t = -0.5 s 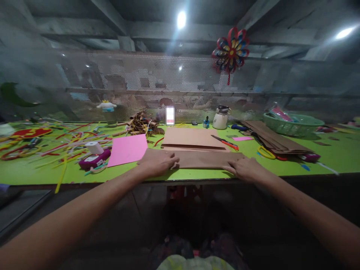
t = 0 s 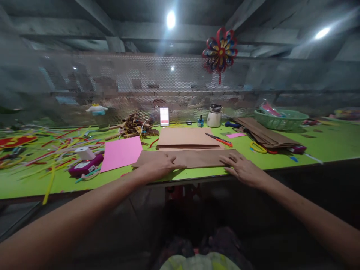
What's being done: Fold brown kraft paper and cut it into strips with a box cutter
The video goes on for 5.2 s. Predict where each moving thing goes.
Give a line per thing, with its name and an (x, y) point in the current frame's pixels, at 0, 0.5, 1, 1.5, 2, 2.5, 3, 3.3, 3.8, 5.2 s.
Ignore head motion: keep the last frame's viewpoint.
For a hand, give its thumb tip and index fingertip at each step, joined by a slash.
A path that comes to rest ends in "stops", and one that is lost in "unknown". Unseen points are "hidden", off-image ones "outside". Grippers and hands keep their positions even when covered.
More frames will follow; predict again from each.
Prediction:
folded brown kraft paper: (187, 159) (190, 159) (190, 158) (189, 157) (189, 157) (188, 159) (190, 157) (188, 158) (194, 164) (185, 159)
left hand: (171, 164)/(186, 166) (173, 168)/(187, 166) (173, 171)/(186, 166) (181, 176)/(182, 173) (188, 179)/(188, 167) (189, 178)/(187, 166) (191, 178)/(188, 166) (193, 181)/(190, 170) (190, 191)/(185, 171) (147, 180)/(143, 171)

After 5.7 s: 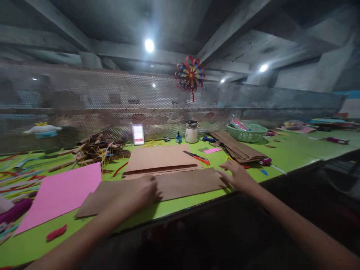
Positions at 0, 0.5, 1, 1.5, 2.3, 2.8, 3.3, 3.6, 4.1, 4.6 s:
folded brown kraft paper: (158, 191) (159, 190) (161, 189) (162, 187) (160, 187) (158, 187) (159, 187) (158, 187) (158, 189) (166, 192)
red and black box cutter: (198, 157) (219, 169) (253, 187) (261, 194) (258, 196) (257, 199) (248, 200) (238, 200) (235, 199) (246, 197)

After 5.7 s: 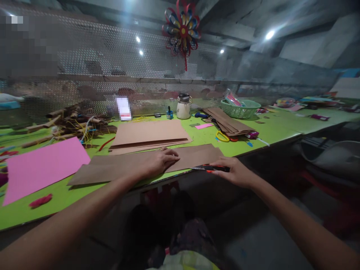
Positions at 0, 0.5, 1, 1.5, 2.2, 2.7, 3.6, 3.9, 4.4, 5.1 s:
folded brown kraft paper: (152, 163) (152, 164) (154, 164) (174, 163) (173, 165) (173, 166) (173, 167) (169, 169) (173, 168) (173, 169)
red and black box cutter: (214, 169) (200, 171) (195, 173) (214, 172) (206, 172) (199, 176) (180, 182) (180, 184) (176, 186) (154, 196)
left hand: (177, 161)/(181, 161) (177, 162)/(181, 162) (180, 162)/(182, 163) (182, 164)/(182, 165) (165, 170)/(171, 170) (165, 171)/(171, 170) (163, 171)/(167, 171) (132, 184)/(138, 183) (124, 185)/(135, 182) (124, 186)/(135, 182)
right hand: (213, 172)/(208, 168) (199, 175)/(195, 171) (195, 177)/(191, 172) (214, 176)/(209, 171) (205, 176)/(201, 172) (198, 180)/(193, 175) (179, 188)/(175, 183) (180, 189)/(176, 183) (175, 191)/(171, 186) (153, 201)/(149, 197)

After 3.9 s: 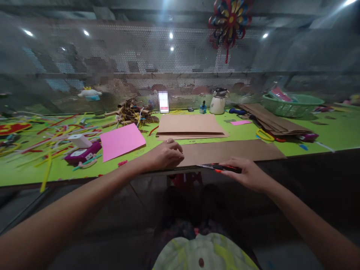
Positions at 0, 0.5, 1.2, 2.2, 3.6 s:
folded brown kraft paper: (214, 153) (216, 153) (216, 154) (218, 156) (221, 157)
red and black box cutter: (223, 168) (220, 170) (202, 173) (197, 176) (182, 175)
left hand: (182, 160)/(185, 161) (175, 160)/(182, 160) (175, 161)/(181, 160) (161, 162)/(168, 162) (162, 162)/(168, 161)
right hand: (223, 172)/(217, 167) (219, 173)/(214, 169) (200, 177)/(195, 173) (192, 178)/(189, 176) (177, 178)/(174, 175)

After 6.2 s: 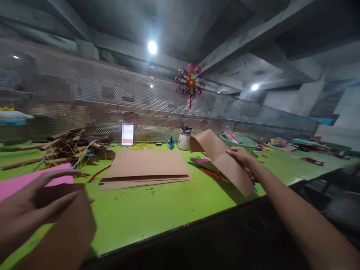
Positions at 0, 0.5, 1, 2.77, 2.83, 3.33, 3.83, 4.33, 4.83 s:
folded brown kraft paper: hidden hidden (129, 211) (155, 219) (152, 236) (154, 254) (152, 235) (177, 207) (176, 206)
brown kraft paper strip: (222, 159) (227, 150) stops
right hand: (223, 151)/(226, 155) (233, 145)/(235, 145) (231, 145)/(231, 145) (180, 173)/(171, 162) (180, 176)/(170, 166) (179, 187)/(166, 178) outside/(145, 266) (190, 207)/(190, 196) (201, 173)/(202, 168)

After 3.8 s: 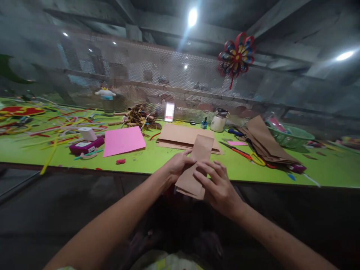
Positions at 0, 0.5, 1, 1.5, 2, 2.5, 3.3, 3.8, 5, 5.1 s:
folded brown kraft paper: (196, 167) (216, 152) (214, 154) (207, 160) (202, 169) (200, 169) (198, 156) stops
left hand: (199, 163)/(200, 150) (194, 150)/(192, 143) (202, 169)/(196, 172) (183, 173)/(182, 175) (180, 179)/(171, 186) (180, 177)/(168, 184) (177, 157)/(180, 151) (191, 150)/(193, 144) (202, 154)/(196, 158) (202, 154)/(195, 157)
right hand: (205, 185)/(194, 176) (227, 153)/(227, 147) (237, 136)/(238, 134) (238, 148)/(239, 143) (240, 152)/(240, 149) (233, 149)/(233, 146) (222, 154)/(224, 153) (223, 154)/(225, 154) (227, 152)/(227, 151) (227, 151)/(228, 150)

